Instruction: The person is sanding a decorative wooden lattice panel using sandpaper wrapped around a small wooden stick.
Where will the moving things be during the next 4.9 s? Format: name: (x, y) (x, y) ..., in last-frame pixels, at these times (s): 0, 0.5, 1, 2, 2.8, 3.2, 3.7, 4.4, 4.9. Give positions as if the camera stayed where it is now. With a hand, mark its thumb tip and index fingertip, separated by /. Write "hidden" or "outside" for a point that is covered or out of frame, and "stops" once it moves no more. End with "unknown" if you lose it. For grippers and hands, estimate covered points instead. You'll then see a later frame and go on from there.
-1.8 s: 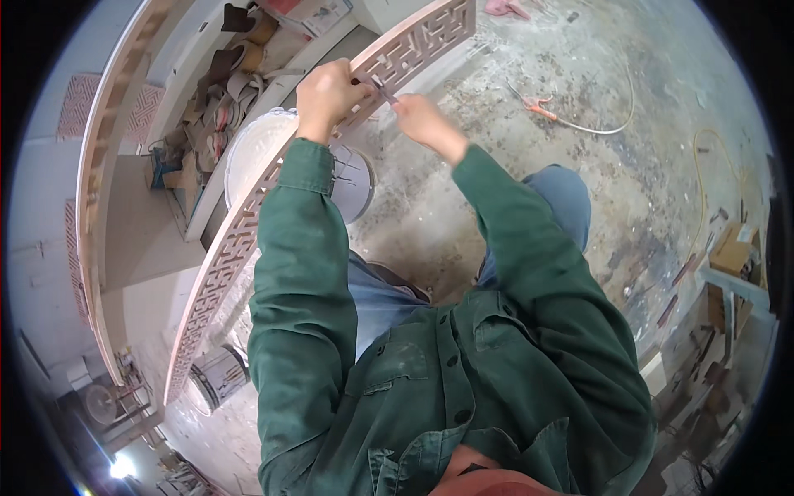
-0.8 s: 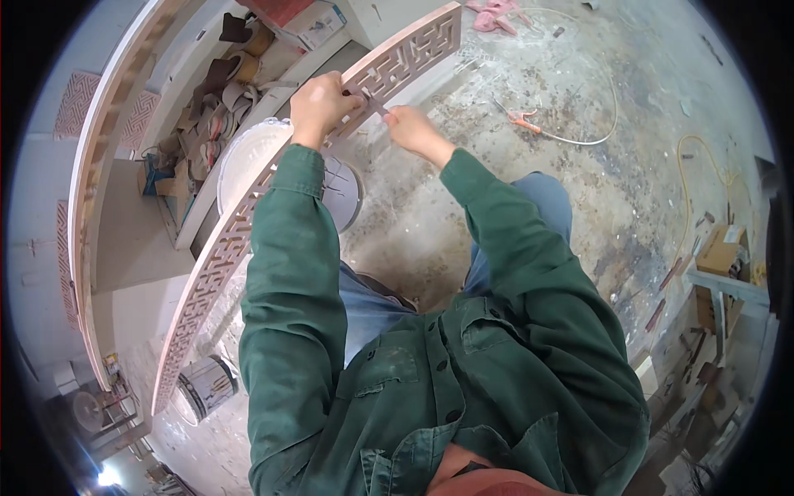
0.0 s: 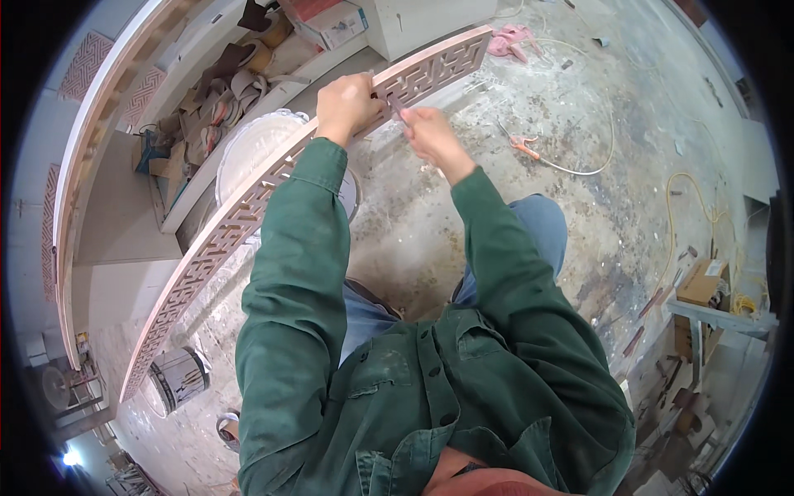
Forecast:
small wooden stick: (404, 119) (404, 114) (409, 135) (425, 176) (407, 137) (405, 138) (390, 106) (410, 135) (403, 133)
worn folded sandpaper piece: (397, 107) (395, 99) (399, 119) (414, 162) (396, 119) (392, 119) (372, 88) (395, 117) (390, 115)
left hand: (383, 105)/(363, 97) (380, 104)/(370, 96) (381, 105)/(364, 96) (383, 105)/(363, 95) (373, 113)/(353, 102) (360, 116)/(355, 103) (373, 112)/(362, 102) stops
right hand: (402, 112)/(396, 123) (399, 100)/(398, 110) (411, 138)/(409, 146) (424, 180)/(427, 188) (404, 149)/(410, 148) (402, 143)/(394, 147) (388, 100)/(381, 110) (409, 132)/(400, 140) (395, 127)/(396, 136)

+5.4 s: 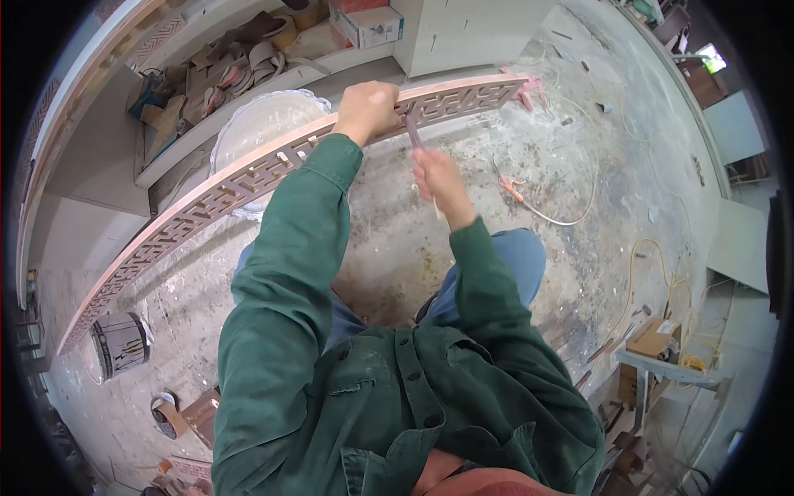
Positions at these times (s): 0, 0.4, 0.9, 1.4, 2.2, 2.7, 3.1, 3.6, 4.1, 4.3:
long wooden lattice panel: (251, 180) (254, 178) (243, 182) (225, 195) (260, 170) (263, 164) (260, 167) (263, 165) (253, 170) (258, 165)
small wooden stick: (419, 151) (425, 159) (430, 133) (422, 138) (416, 130) (404, 122) (406, 129) (402, 125) (403, 119) (405, 114)
worn folded sandpaper piece: (414, 133) (418, 139) hidden hidden (413, 119) (403, 113) (402, 117) (399, 115) (401, 110) (402, 106)
right hand: (418, 153)/(410, 160) (423, 159)/(414, 166) (424, 126)/(419, 129) (421, 132)/(417, 139) (409, 145)/(410, 144) (408, 139)/(408, 140) (402, 140)/(402, 141) (403, 140)/(401, 139) (402, 134)/(403, 136) (406, 128)/(408, 127)

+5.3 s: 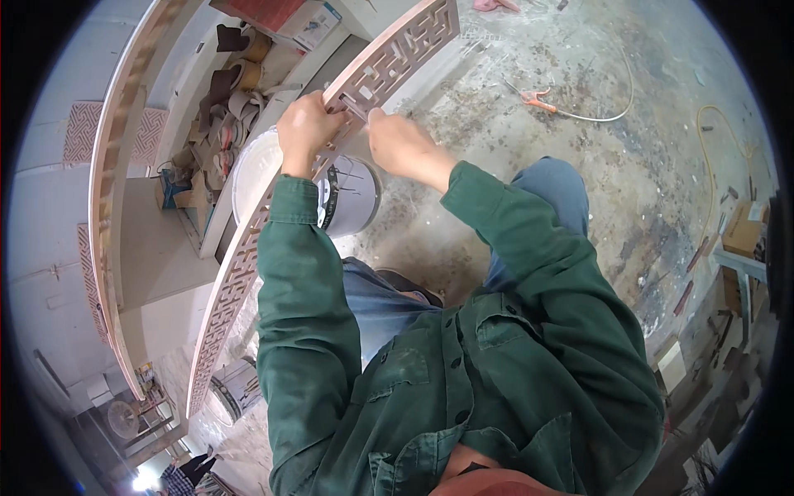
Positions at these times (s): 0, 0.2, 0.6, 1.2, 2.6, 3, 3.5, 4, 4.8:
long wooden lattice panel: (256, 228) (259, 221) (265, 224) (261, 223) (241, 248) (250, 248) (262, 232) (263, 247) (273, 223)
small wooden stick: (368, 120) (356, 103) (381, 111) hidden (406, 154) (399, 129) (391, 135) (426, 102) (374, 104)
worn folded sandpaper piece: (356, 110) (349, 97) hidden hidden (385, 146) (374, 118) (373, 120) (403, 95) (363, 99)
left hand: (346, 115)/(329, 112) (351, 111)/(334, 108) (354, 112)/(333, 110) (352, 112)/(329, 111) (342, 111)/(339, 99) (338, 128)/(325, 125) (339, 118)/(326, 116) (362, 113)/(345, 106) (350, 120)/(336, 115)
right hand: (371, 131)/(378, 127) (365, 117)/(367, 113) (387, 125)/(389, 119) (379, 124)/(378, 120) (422, 170)/(422, 166) (407, 145)/(417, 141) (400, 150)/(406, 144) (439, 117)/(433, 100) (387, 121)/(385, 106)

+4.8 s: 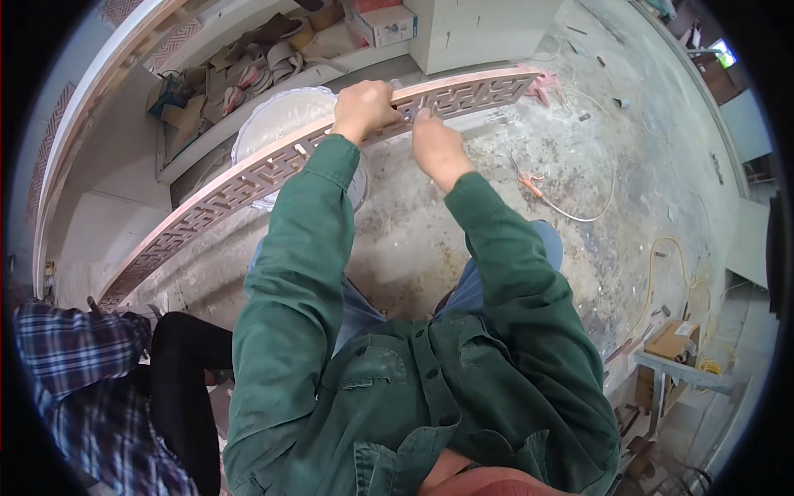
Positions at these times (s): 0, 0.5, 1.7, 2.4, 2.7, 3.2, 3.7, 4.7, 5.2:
long wooden lattice panel: (263, 177) (256, 174) (303, 153) (303, 153) (303, 153) (303, 153) (303, 153) (274, 163) (259, 173)
small wooden stick: (419, 119) (481, 169) (479, 168) (393, 183) (396, 200) (425, 188) (448, 170) (444, 150) (442, 156)
worn folded sandpaper piece: (413, 110) (470, 142) (461, 142) (370, 174) (374, 192) (400, 176) (427, 155) (430, 130) (426, 134)
left hand: (397, 120)/(385, 110) (385, 117)/(382, 87) (122, 412)/(113, 393) (137, 348)/(137, 346) (112, 364)/(117, 376) (127, 273)/(127, 249) (183, 153)/(168, 100) (394, 119)/(377, 114) (395, 118)/(378, 112)
right hand: (423, 137)/(426, 125) (468, 178)/(471, 172) (465, 179)/(465, 174) (400, 198)/(401, 193) (400, 214)/(402, 208) (427, 201)/(427, 192) (454, 187)/(445, 159) (445, 166)/(440, 133) (443, 170)/(437, 129)

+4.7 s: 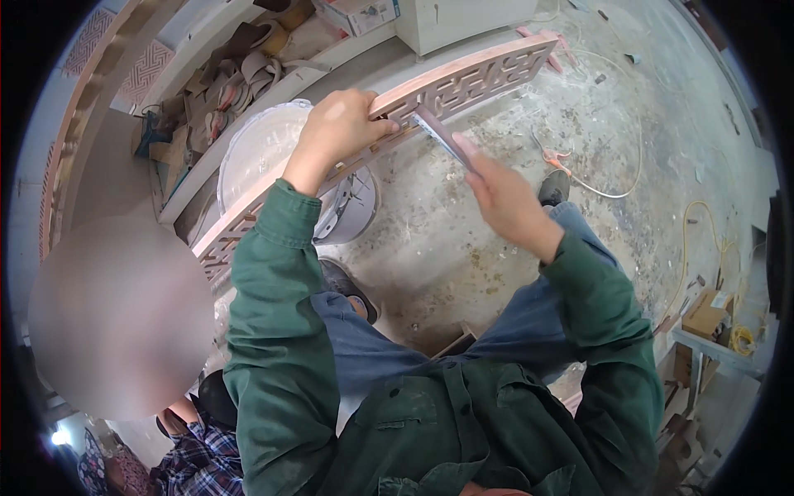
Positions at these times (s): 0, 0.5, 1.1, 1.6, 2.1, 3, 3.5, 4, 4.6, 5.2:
long wooden lattice panel: (263, 208) (248, 225) (259, 209) (516, 143) stops
small wooden stick: (466, 161) (466, 173) (487, 173) (449, 147) (449, 150) (453, 144) (574, 241) (661, 438) (486, 476) (551, 415)
worn folded sandpaper piece: (444, 138) (445, 146) (446, 142) (411, 107) (402, 101) (401, 106) (522, 175) (678, 385) (674, 393) (669, 404)
left hand: (396, 128)/(375, 123) (397, 127)/(375, 122) (398, 133)/(376, 119) (397, 92)/(406, 79) (370, 98)/(396, 74) (400, 87)/(393, 89) (531, 167)/(522, 147) (553, 272)/(550, 264) (535, 224)/(525, 219) (527, 234)/(522, 228)
right hand: (470, 181)/(458, 140) (469, 189)/(454, 139) (489, 166)/(469, 145) (460, 165)/(438, 156) (471, 156)/(443, 169) (460, 175)/(450, 173) (560, 275)/(553, 256) (667, 432)/(666, 416) (477, 473)/(470, 472) (541, 417)/(536, 416)

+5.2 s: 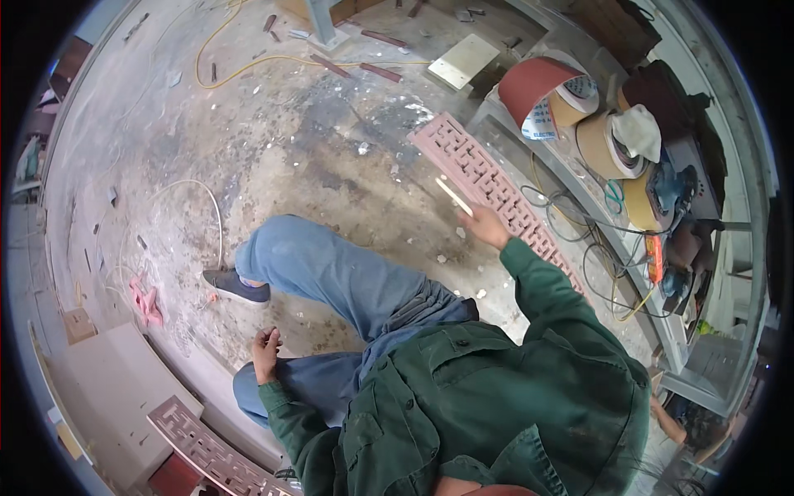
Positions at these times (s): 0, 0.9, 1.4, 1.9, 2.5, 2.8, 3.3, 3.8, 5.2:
small wooden stick: (457, 198) (531, 128) (539, 169) (466, 87) (543, 155) (535, 133) (558, 87) (505, 120) (487, 119)
red sandpaper roll with loose end: (546, 92) (507, 96) (510, 118) (540, 97) (566, 97) (547, 141) (530, 148) (501, 144) (535, 109)
left hand: (275, 331)/(275, 330) (254, 230)/(251, 221) (463, 133)/(464, 133) (427, 164)/(429, 166) (391, 169)/(392, 171) (448, 166)/(438, 114) (463, 184)/(457, 175) (433, 174)/(426, 169) (493, 147)/(483, 153)
right hand: (460, 217)/(463, 218) (513, 125)/(498, 114) (526, 167)/(506, 163) (484, 89)/(474, 83) (540, 154)/(540, 156) (553, 152)/(546, 152) (539, 111)/(538, 114) (508, 129)/(502, 124) (498, 135)/(499, 135)

